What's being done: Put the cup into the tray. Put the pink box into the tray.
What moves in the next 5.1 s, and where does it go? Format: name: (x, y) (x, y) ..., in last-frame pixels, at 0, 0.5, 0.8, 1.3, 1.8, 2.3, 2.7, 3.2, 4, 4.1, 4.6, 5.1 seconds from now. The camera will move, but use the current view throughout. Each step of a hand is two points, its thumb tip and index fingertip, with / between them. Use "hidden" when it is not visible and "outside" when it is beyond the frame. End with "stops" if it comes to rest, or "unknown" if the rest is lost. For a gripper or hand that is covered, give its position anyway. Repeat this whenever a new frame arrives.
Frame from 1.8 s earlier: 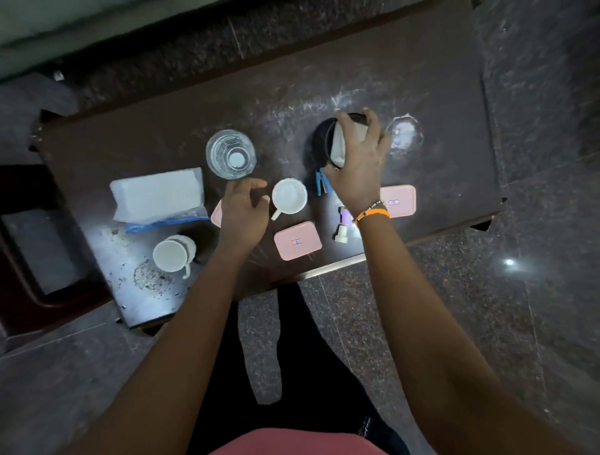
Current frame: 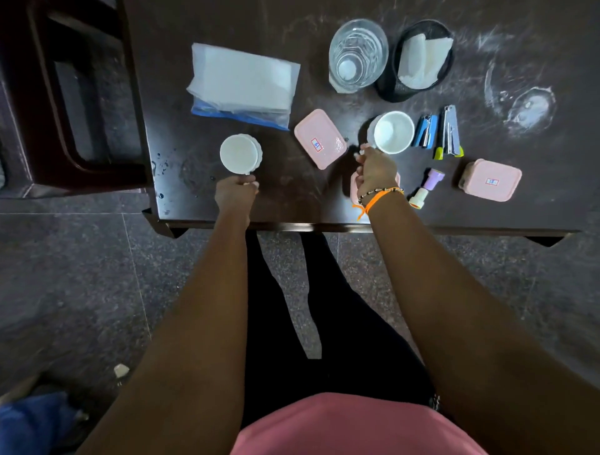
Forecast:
white cup: (241, 154) (231, 167) (146, 184) outside outside outside stops
white cup: (392, 132) (347, 128) (200, 137) outside outside outside stops
pink lidded box: (321, 139) (321, 139) (321, 139) (321, 139) (321, 139) (321, 139) (321, 139) (321, 139) (299, 151) (278, 161) outside outside
pink lidded box: (356, 188) (356, 188) (356, 188) (356, 188) (356, 188) (356, 188) (356, 188) (356, 188) (338, 190) (322, 192) (112, 146) outside
left hand: (255, 187)/(253, 182) (239, 201)/(251, 198) (154, 231)/(166, 219) outside outside outside (115, 185)/(129, 183) (306, 172)/(312, 173) (282, 164)/(278, 160) (258, 171)/(254, 167) outside outside
right hand: (365, 150)/(361, 151) (345, 166)/(339, 179) (220, 170)/(222, 186) outside outside outside (153, 149)/(152, 153) (380, 181)/(376, 164) (367, 180)/(352, 174) (350, 181)/(335, 175) (128, 129)/(115, 129) outside

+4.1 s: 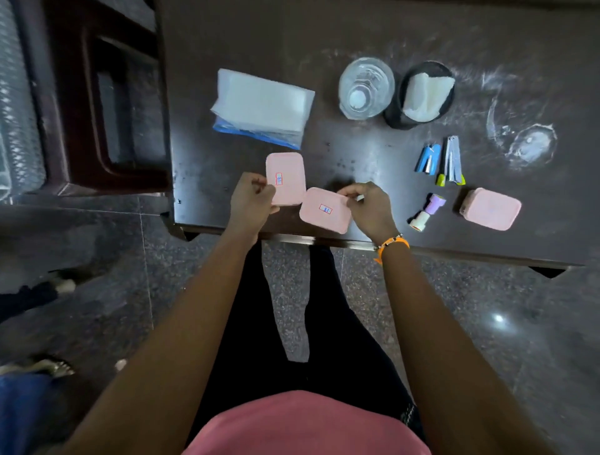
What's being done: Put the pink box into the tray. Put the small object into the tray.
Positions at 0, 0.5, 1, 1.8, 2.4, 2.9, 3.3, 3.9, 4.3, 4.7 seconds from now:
pink lidded box: (286, 178) (30, 156) outside outside hidden hidden hidden hidden hidden hidden
pink lidded box: (326, 209) (134, 158) (13, 76) outside outside stops
small purple bottle: (435, 204) (435, 204) (435, 204) (435, 204) (435, 204) (435, 204) (435, 204) (432, 200) (426, 196) (276, 162)
small cream bottle: (420, 220) (420, 220) (420, 220) (420, 220) (420, 220) (420, 220) (420, 220) (396, 212) (379, 206) (228, 156)
left hand: (267, 187)/(264, 182) (42, 185)/(26, 176) outside outside outside (285, 181)/(300, 182) (401, 221)/(414, 218) (411, 230)/(410, 220) (375, 211)/(385, 209) (230, 160)/(225, 151)
right hand: (352, 201)/(339, 194) (156, 145)/(145, 143) (33, 75)/(27, 64) outside (40, 103)/(10, 94) (330, 188)/(325, 179) (468, 222)/(465, 213) (439, 204)/(442, 189) (427, 199)/(433, 194) (280, 166)/(274, 155)

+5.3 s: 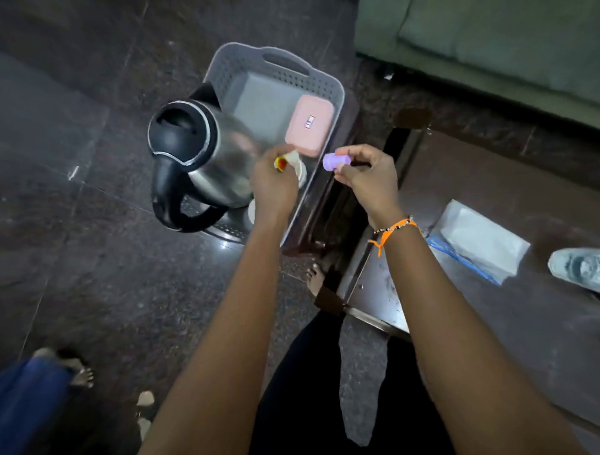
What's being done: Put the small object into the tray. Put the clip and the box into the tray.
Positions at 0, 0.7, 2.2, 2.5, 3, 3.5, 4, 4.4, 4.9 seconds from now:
pink lidded box: outside outside outside outside outside outside outside outside (591, 340)
small purple bottle: (336, 161) (288, 101) hidden hidden hidden hidden hidden hidden hidden
small blue stapler: outside outside outside outside outside outside (599, 333) (580, 335) (525, 318)
left hand: (285, 169)/(294, 148) (284, 110)/(279, 115) outside outside outside outside outside (593, 357)/(596, 328) (539, 337)/(538, 306)
right hand: (339, 167)/(336, 155) (293, 97)/(284, 96) outside outside outside outside outside outside (592, 359)/outside

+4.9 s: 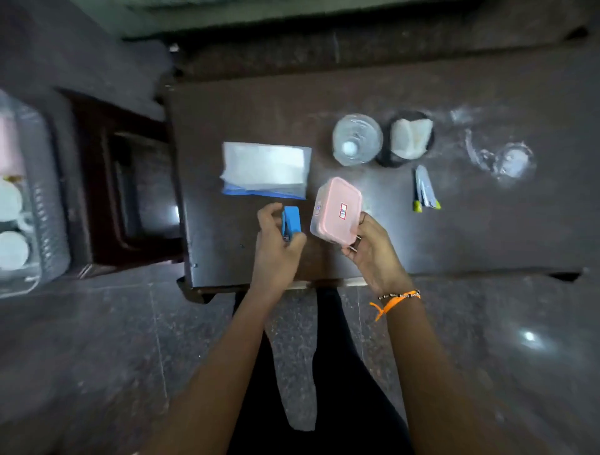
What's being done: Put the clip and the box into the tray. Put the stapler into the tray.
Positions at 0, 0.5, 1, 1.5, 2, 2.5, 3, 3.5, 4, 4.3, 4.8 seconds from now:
pink lidded box: (337, 211) (14, 168) outside outside stops
small blue stapler: (292, 221) outside outside outside outside outside stops
grey and lime stapler: (425, 189) (425, 189) (425, 189) (425, 189) (425, 189) (425, 189) (425, 189) (425, 189) (416, 178) (385, 202) (177, 204)
left hand: (296, 233)/(284, 206) outside outside outside outside outside (57, 195)/(64, 183) (274, 210)/(285, 206) (352, 203)/(361, 203) (323, 200)/(334, 197) (98, 219)/(102, 208)
right hand: (347, 228)/(348, 223) (56, 174)/(32, 173) outside outside outside outside (90, 173)/(83, 172) (331, 208)/(320, 202) (418, 196)/(428, 180) (380, 204)/(396, 198) (168, 188)/(158, 190)

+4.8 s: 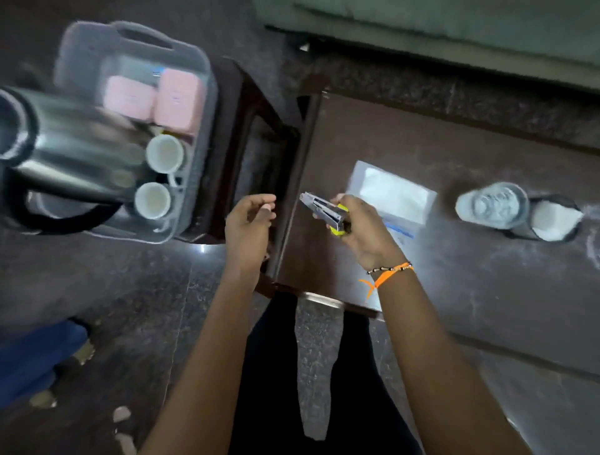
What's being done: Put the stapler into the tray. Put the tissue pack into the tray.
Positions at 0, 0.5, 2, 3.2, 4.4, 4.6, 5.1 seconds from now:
grey and lime stapler: (325, 212) (134, 73) (129, 72) (129, 72) hidden hidden hidden
white and blue tissue pack: (393, 198) (393, 198) (393, 198) (276, 192) (132, 81) (130, 82) (132, 87)
left hand: (267, 206)/(275, 198) (142, 165)/(141, 152) (306, 223)/(316, 217) (221, 201)/(237, 195) (148, 158)/(152, 148) (152, 158)/(156, 150) (200, 176)/(210, 168)
right hand: (335, 199)/(332, 200) (132, 77)/(125, 67) (363, 241)/(364, 223) (305, 217)/(318, 199) (146, 84)/(151, 84) (141, 91)/(145, 91) (268, 174)/(253, 165)

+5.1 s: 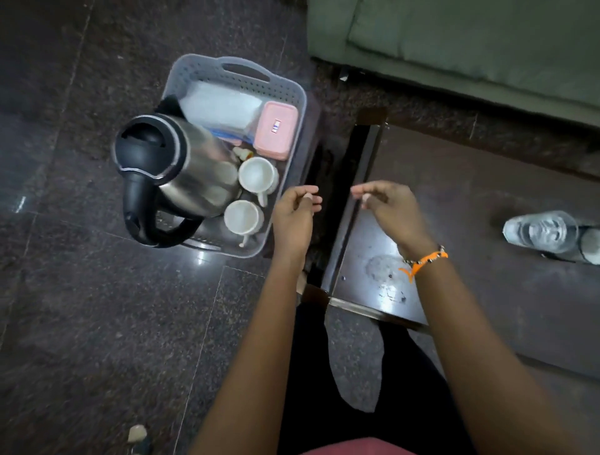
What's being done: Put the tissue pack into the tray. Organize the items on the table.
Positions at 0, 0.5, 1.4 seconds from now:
left hand: (306, 197)/(318, 190) (512, 264)/(525, 263) (567, 257)/(544, 237)
right hand: (369, 198)/(352, 189) (563, 288)/(545, 278) outside

